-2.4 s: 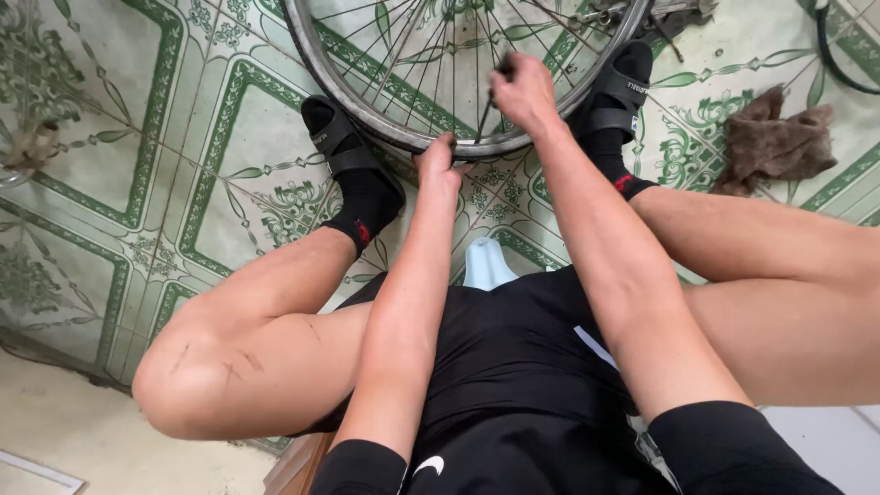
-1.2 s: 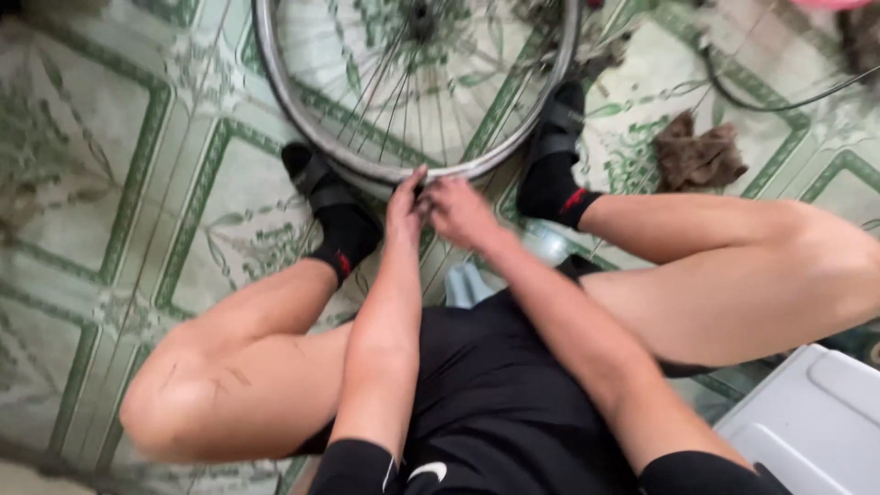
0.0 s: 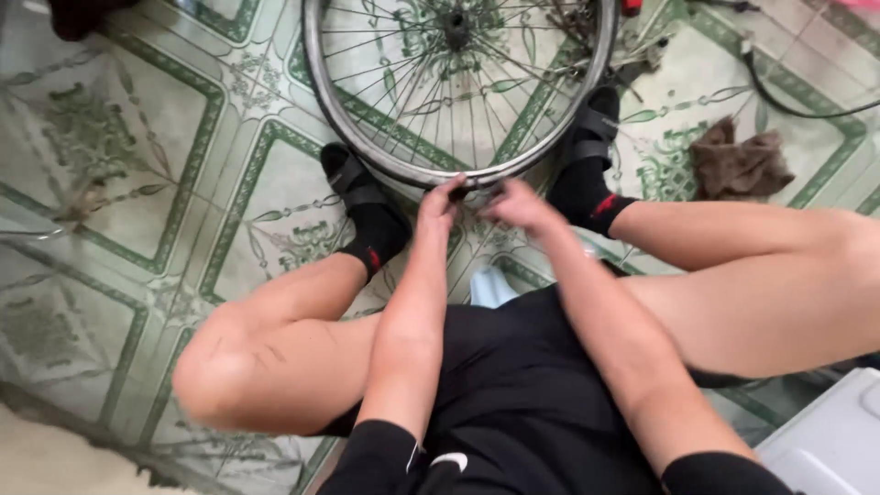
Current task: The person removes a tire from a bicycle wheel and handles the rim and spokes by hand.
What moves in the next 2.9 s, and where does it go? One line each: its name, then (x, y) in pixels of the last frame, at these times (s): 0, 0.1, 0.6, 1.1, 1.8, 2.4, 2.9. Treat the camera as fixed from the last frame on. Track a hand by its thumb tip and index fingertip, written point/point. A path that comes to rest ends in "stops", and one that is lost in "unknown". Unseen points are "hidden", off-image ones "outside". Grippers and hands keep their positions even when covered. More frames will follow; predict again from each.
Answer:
bicycle wheel with black tire: (458, 30) (460, 23) (455, 37) (454, 30) (487, 25) (468, 42) (462, 39)
thin dark metal tire lever: (481, 201) (468, 209) (490, 191) (501, 195) (506, 201) stops
left hand: (463, 175)/(462, 171) (464, 173)/(463, 166) (459, 171)/(459, 168) (447, 169)/(447, 169) (428, 145)/(430, 143) (381, 154)/(388, 153) (368, 153)/(378, 162)
right hand: (484, 215)/(487, 200) (467, 220)/(470, 206) (500, 225)/(500, 226) (520, 186)/(516, 195) (657, 68)/(607, 74) (615, 63)/(579, 98) (593, 74)/(571, 109)

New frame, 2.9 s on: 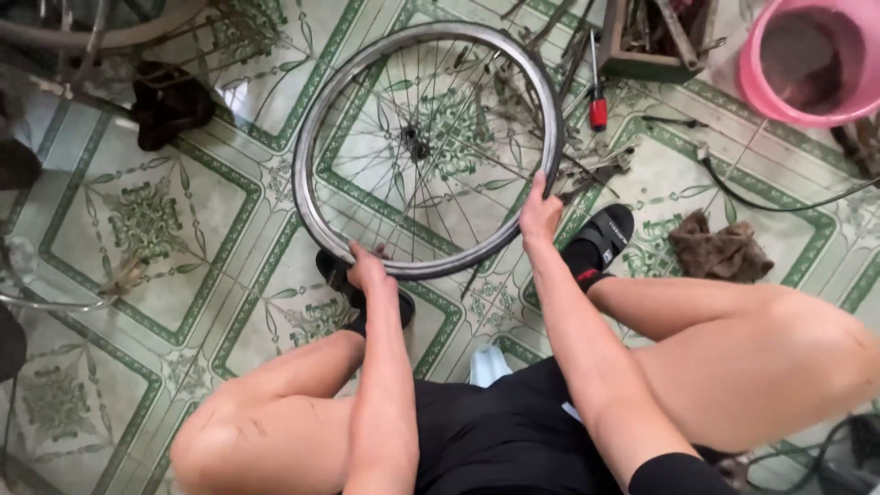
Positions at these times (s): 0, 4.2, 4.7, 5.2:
bicycle wheel with black tire: (426, 148) (408, 101) (401, 98) (413, 92)
right hand: (537, 170)/(527, 198) (466, 214)/(444, 225) (458, 213)/(444, 226) (457, 213)/(441, 223)

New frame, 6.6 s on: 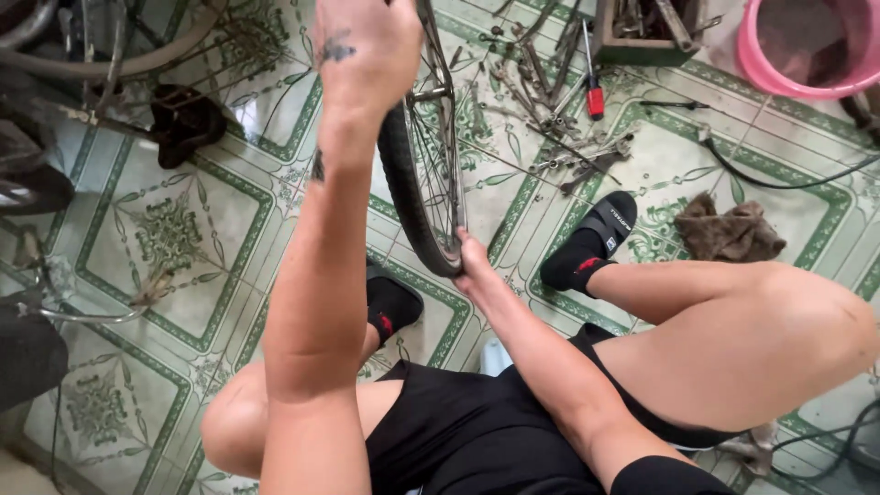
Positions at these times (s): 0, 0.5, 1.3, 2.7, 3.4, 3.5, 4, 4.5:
bicycle wheel with black tire: (419, 96) (405, 60) (429, 114) (434, 148) (434, 135) (434, 129) (441, 128) (441, 122)
thin dark metal tire lever: (486, 282) (486, 282) hidden hidden (532, 196) (522, 191) (524, 200) (526, 211)
left hand: outside/(391, 13) outside (379, 218)/(386, 217) (424, 236)/(419, 232) (400, 232)/(405, 237) (412, 230)/(411, 235) (415, 225)/(412, 227) (420, 230)/(424, 230)
right hand: (460, 227)/(443, 231) (490, 168)/(482, 180) (548, 87)/(560, 88) (516, 210)/(528, 199) (498, 190)/(498, 197) (504, 183)/(502, 193) (502, 198)/(501, 201) (502, 205)/(501, 207)

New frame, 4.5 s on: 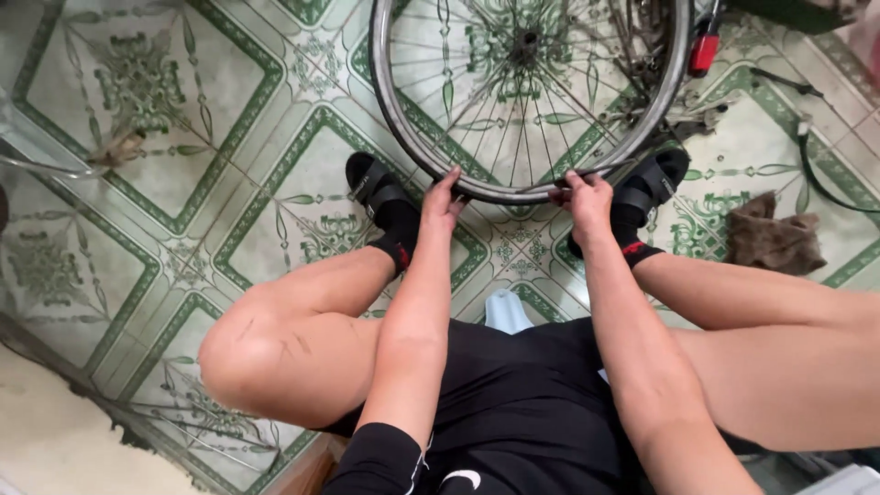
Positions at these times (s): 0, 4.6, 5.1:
bicycle wheel with black tire: (527, 45) (641, 76) (669, 140)
thin dark metal tire lever: (577, 179) (543, 232) (543, 232)
left hand: (456, 169)/(457, 168) outside (527, 59)/(554, 12)

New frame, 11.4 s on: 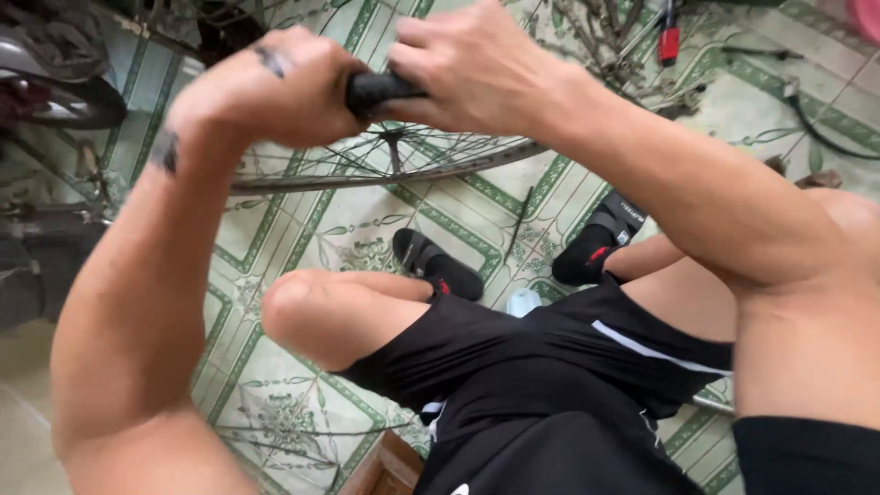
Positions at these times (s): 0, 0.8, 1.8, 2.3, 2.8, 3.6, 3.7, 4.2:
bicycle wheel with black tire: (392, 131) (402, 139) (406, 80) (411, 79) (405, 22) (424, 109) (423, 108) (435, 93)
left hand: (370, 121)/(360, 105) (356, 98)/(342, 72) (290, 28)/outside (277, 19)/(280, 4) (295, 29)/outside (393, 213)/(404, 192) (396, 215)/(405, 193) (410, 216)/(387, 202)
right hand: (386, 118)/(421, 73) outside/(538, 5) (501, 25)/outside (497, 49)/outside (497, 22)/(488, 11) (497, 197)/(481, 172) (499, 199)/(482, 173) (510, 200)/(497, 172)

